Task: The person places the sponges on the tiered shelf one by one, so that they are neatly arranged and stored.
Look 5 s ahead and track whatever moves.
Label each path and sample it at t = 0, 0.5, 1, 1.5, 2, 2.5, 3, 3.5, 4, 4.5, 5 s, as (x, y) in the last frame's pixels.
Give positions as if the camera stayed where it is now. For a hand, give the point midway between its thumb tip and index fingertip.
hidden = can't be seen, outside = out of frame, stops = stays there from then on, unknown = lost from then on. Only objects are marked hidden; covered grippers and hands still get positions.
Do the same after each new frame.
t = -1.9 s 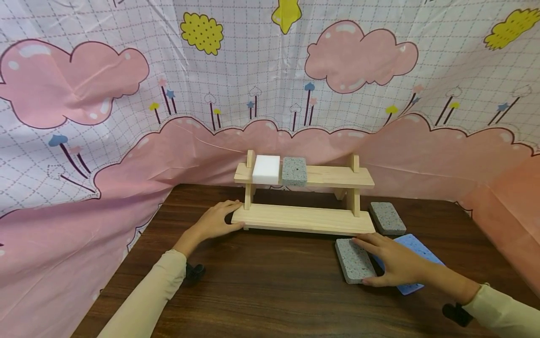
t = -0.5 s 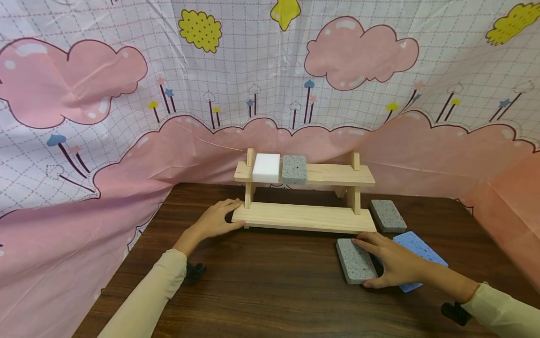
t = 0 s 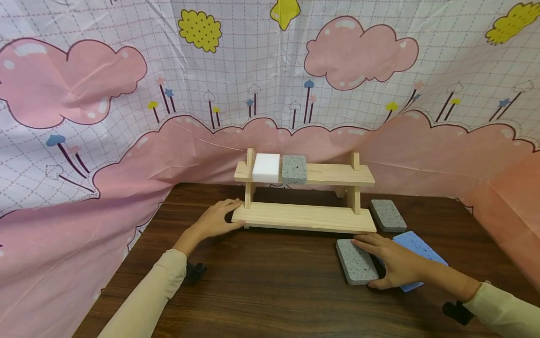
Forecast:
gray speckled sponge: (357, 262) (356, 262) (351, 263) (346, 263) (340, 263) (338, 258) (339, 250) (340, 240) (342, 226) (342, 217) (342, 206)
right hand: (360, 258) (359, 259) (355, 260) (351, 260) (345, 260) (344, 256) (345, 248) (347, 238) (348, 225) (349, 216) (347, 206)

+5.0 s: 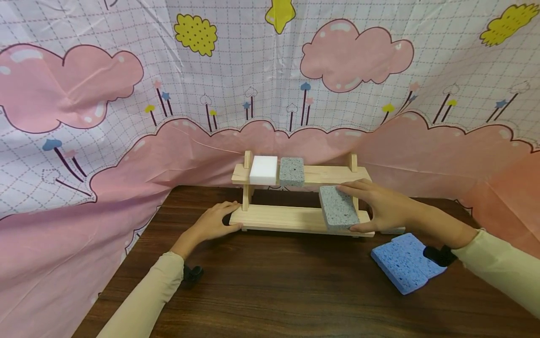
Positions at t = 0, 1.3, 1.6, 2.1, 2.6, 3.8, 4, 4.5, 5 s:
gray speckled sponge: (339, 207) (336, 178) (334, 174) (332, 170) (330, 166) (326, 167) (325, 168) stops
right hand: (345, 208) (343, 180) (340, 176) (338, 172) (337, 168) (333, 168) (332, 170) (330, 172) (328, 172)

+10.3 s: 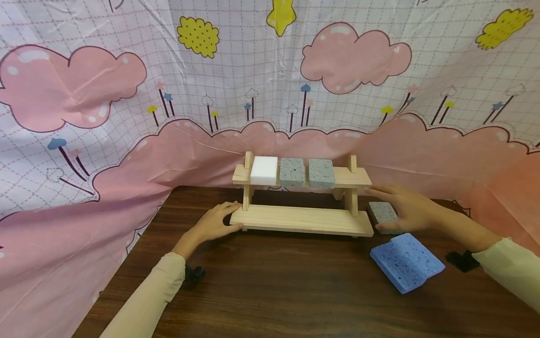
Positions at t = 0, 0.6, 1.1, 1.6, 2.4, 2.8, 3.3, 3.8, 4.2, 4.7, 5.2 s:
blue sponge: (397, 268) (397, 268) (397, 268) (397, 268) (396, 266) (394, 266) (390, 265) (385, 263) (385, 263) (383, 262) (379, 259)
right hand: (370, 208) (383, 231) (391, 249) (399, 258) (397, 263) (395, 263) (392, 261) (386, 259) (386, 258) (384, 257) (380, 254)

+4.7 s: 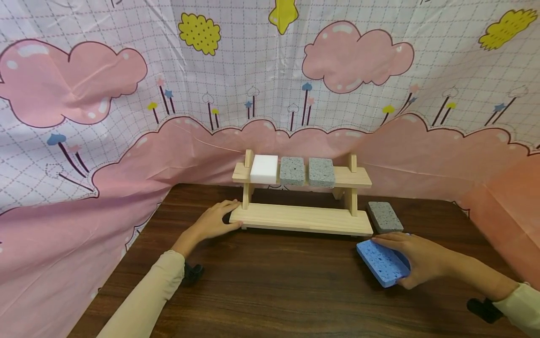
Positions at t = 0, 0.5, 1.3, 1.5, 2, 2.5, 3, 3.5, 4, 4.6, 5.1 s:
blue sponge: (382, 262) (378, 259) (360, 246) (355, 242) (342, 236) (330, 231) (322, 227) (310, 222) (300, 219) (288, 217) (280, 215)
right hand: (384, 258) (379, 254) (363, 241) (359, 238) (346, 234) (335, 229) (326, 225) (314, 221) (304, 218) (293, 216) (285, 215)

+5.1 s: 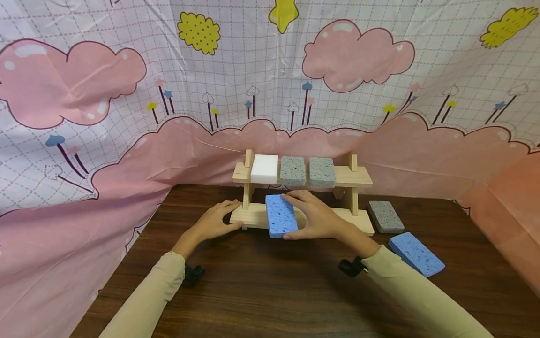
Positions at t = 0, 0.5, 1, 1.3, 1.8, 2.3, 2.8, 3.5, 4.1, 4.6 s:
blue sponge: (281, 215) (275, 215) (270, 213) (267, 213) stops
right hand: (286, 215) (280, 214) (275, 212) (272, 212) (270, 212) (270, 213) (270, 213) stops

